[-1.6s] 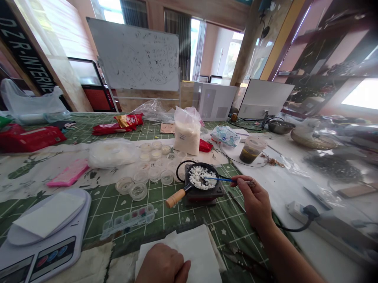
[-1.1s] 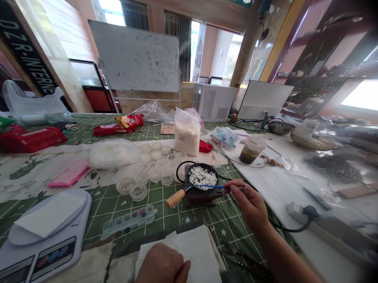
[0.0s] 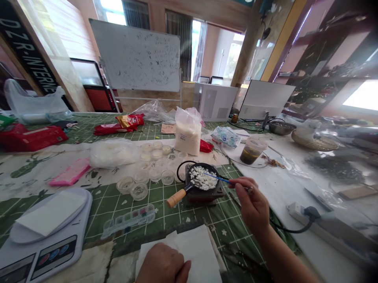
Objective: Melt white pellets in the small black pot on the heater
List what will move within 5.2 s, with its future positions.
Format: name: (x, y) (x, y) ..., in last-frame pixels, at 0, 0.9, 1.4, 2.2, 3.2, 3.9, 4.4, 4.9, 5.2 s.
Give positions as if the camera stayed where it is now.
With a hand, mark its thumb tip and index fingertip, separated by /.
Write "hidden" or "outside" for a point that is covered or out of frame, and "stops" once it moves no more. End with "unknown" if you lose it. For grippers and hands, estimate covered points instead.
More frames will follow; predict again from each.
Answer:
blue stirring stick: (222, 179) (222, 184) (222, 181) (216, 186) (225, 178) (228, 178) (225, 178) (218, 183) (223, 179)
right hand: (233, 186)/(227, 181) (240, 184)/(233, 184) (241, 180)/(234, 180) (235, 186)/(228, 184) (237, 185)/(230, 181) (240, 182)/(233, 180) (238, 183)/(231, 180) (235, 186)/(228, 184) (239, 184)/(233, 182)

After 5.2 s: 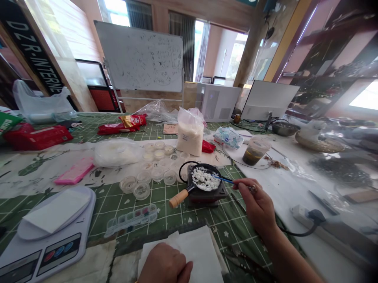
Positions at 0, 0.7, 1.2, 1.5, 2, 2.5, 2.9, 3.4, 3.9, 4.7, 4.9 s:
blue stirring stick: (226, 180) (228, 184) (226, 183) (216, 184) (232, 179) (227, 189) (226, 183) (220, 187) (224, 181) (222, 185) (222, 184)
right hand: (242, 185)/(236, 183) (247, 183)/(240, 184) (242, 185)/(235, 184) (232, 191)/(225, 186) (246, 185)/(239, 181) (242, 196)/(235, 193) (242, 189)/(235, 186) (242, 189)/(233, 187) (239, 186)/(231, 184) stops

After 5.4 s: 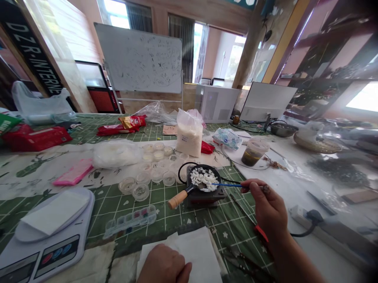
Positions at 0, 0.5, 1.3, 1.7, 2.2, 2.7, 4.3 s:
blue stirring stick: (230, 186) (233, 183) (224, 184) (228, 183) (227, 183) (229, 181) (211, 181)
right hand: (247, 185)/(239, 185) (250, 182)/(243, 182) (244, 181)/(237, 182) (241, 189)/(235, 184) (239, 197)/(233, 190) (242, 183)/(236, 180) (227, 181)/(220, 179)

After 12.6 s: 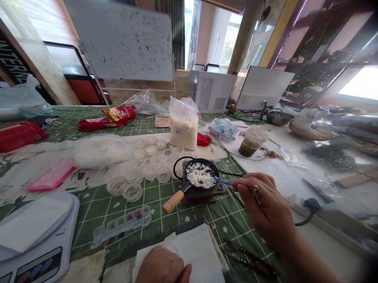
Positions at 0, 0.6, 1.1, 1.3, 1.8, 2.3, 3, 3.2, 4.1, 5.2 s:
blue stirring stick: (224, 182) (220, 183) (230, 176) (225, 181) (227, 182) (226, 179) (209, 180) (208, 186) (202, 179) (205, 172)
left hand: (185, 259)/(176, 280) (150, 221)/(146, 223) (180, 190)/(173, 190) (177, 190)/(172, 188) (175, 187)/(171, 188) (176, 186)/(171, 190) (174, 189)/(169, 188) (171, 190)/(164, 186) (169, 190)/(161, 199) (172, 189)/(170, 193)
right hand: (242, 187)/(235, 184) (238, 177)/(230, 181) (250, 169)/(241, 174) (248, 171)/(240, 176) (250, 170)/(242, 176) (247, 173)/(238, 176) (229, 187)/(222, 185) (230, 195)/(222, 193) (222, 197)/(214, 191) (223, 187)/(214, 179)

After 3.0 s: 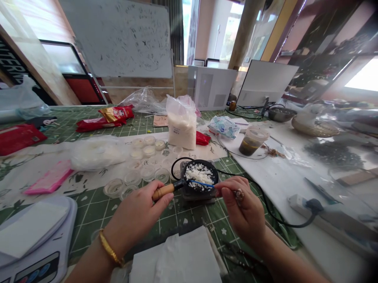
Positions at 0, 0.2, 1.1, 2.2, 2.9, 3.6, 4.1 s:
blue stirring stick: (206, 185) (205, 190) (199, 183) (202, 175) (208, 178) (226, 174) (222, 175)
left hand: (170, 192)/(165, 191) (167, 194)/(160, 190) (164, 194)/(157, 203) (168, 193)/(166, 196) (167, 192)/(166, 194) (167, 193)/(165, 192) (167, 192)/(168, 185)
right hand: (226, 192)/(218, 190) (228, 200)/(219, 198) (220, 202)/(211, 196) (220, 190)/(211, 183) (225, 190)/(217, 182) (241, 182)/(235, 177) (241, 182)/(233, 178)

